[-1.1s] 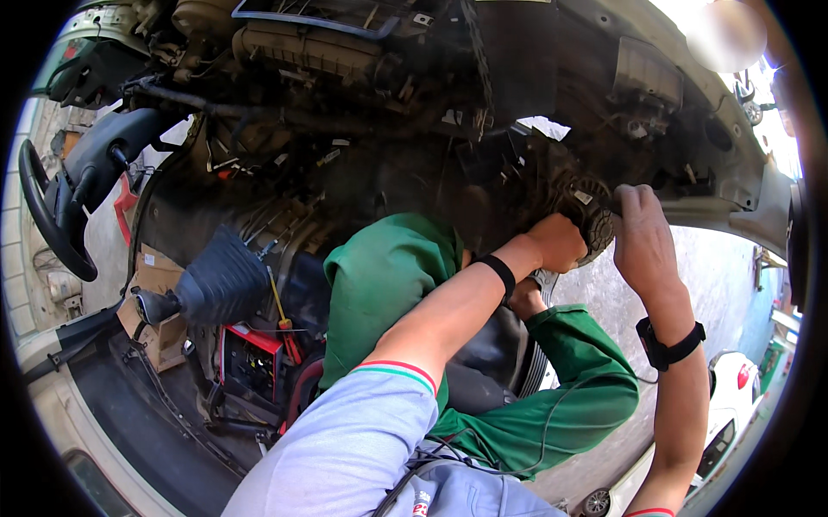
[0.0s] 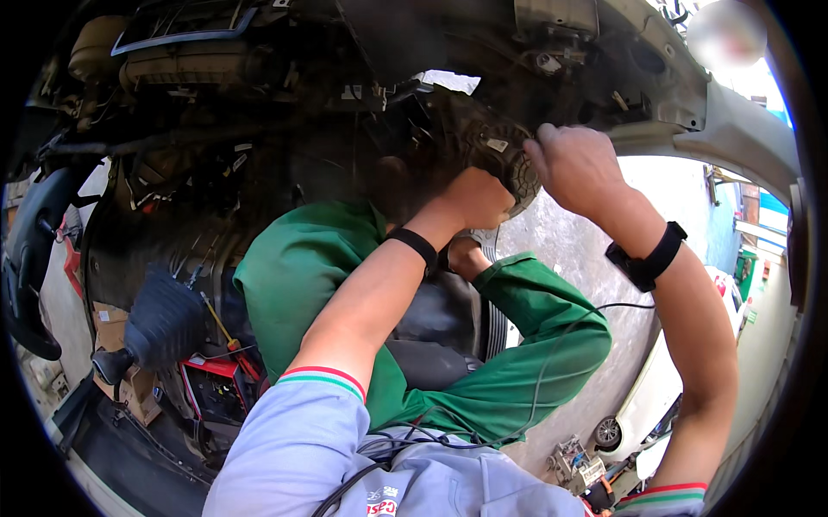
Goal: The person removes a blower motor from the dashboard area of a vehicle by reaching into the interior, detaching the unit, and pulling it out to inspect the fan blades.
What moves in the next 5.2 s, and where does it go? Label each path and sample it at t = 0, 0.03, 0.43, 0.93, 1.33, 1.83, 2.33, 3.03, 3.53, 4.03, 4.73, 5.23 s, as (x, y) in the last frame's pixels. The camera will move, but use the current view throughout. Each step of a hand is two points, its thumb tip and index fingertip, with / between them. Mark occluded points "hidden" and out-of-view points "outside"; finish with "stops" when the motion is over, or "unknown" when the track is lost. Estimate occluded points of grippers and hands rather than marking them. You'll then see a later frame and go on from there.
black blower motor unit: (481, 153) (483, 153) (480, 154) (484, 151) (488, 150) (487, 149) (487, 151) (486, 154) (485, 155) (483, 151) (447, 199) (458, 216)
black-handled screwdriver: hidden hidden hidden hidden (546, 162) (545, 162) (541, 160) (542, 163) (541, 157) (539, 150) (481, 245) (358, 258)
left hand: (505, 219)/(495, 213) (504, 219)/(495, 214) (505, 219)/(495, 213) (506, 215)/(497, 210) (507, 215)/(498, 210) (505, 215)/(497, 210) (504, 216)/(496, 212) (504, 218)/(496, 214) (503, 219)/(494, 215) (503, 221)/(494, 216) (457, 273)/(443, 257) (370, 224)/(387, 237)
right hand: (528, 148)/(550, 149) (530, 144)/(554, 150) (531, 162)/(533, 143) (539, 150)/(545, 134) (540, 149)/(548, 177) (539, 147)/(557, 164) (535, 141)/(558, 158) (538, 143)/(544, 180) (527, 154)/(547, 158) (552, 168)/(559, 161) (490, 268)/(492, 256) (457, 262)/(487, 241)

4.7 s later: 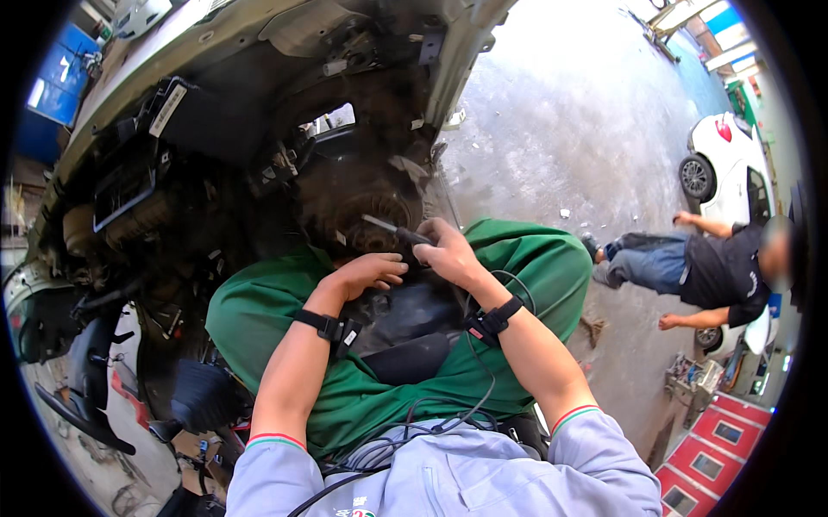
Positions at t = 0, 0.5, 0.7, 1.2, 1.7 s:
black blower motor unit: (366, 213) (386, 221) (385, 222) (385, 218) (453, 198)
black-handled screwdriver: (402, 233) (301, 293) (249, 303) stops
left hand: (404, 267)/(397, 260) (295, 263)/(316, 267) (240, 268)/(262, 270) (233, 271)/(256, 269) (228, 270)/(259, 268)
right hand: (419, 247)/(421, 237) (404, 258)/(431, 227) (405, 278)/(430, 231) (405, 263)/(422, 261) (476, 202)/(492, 205)

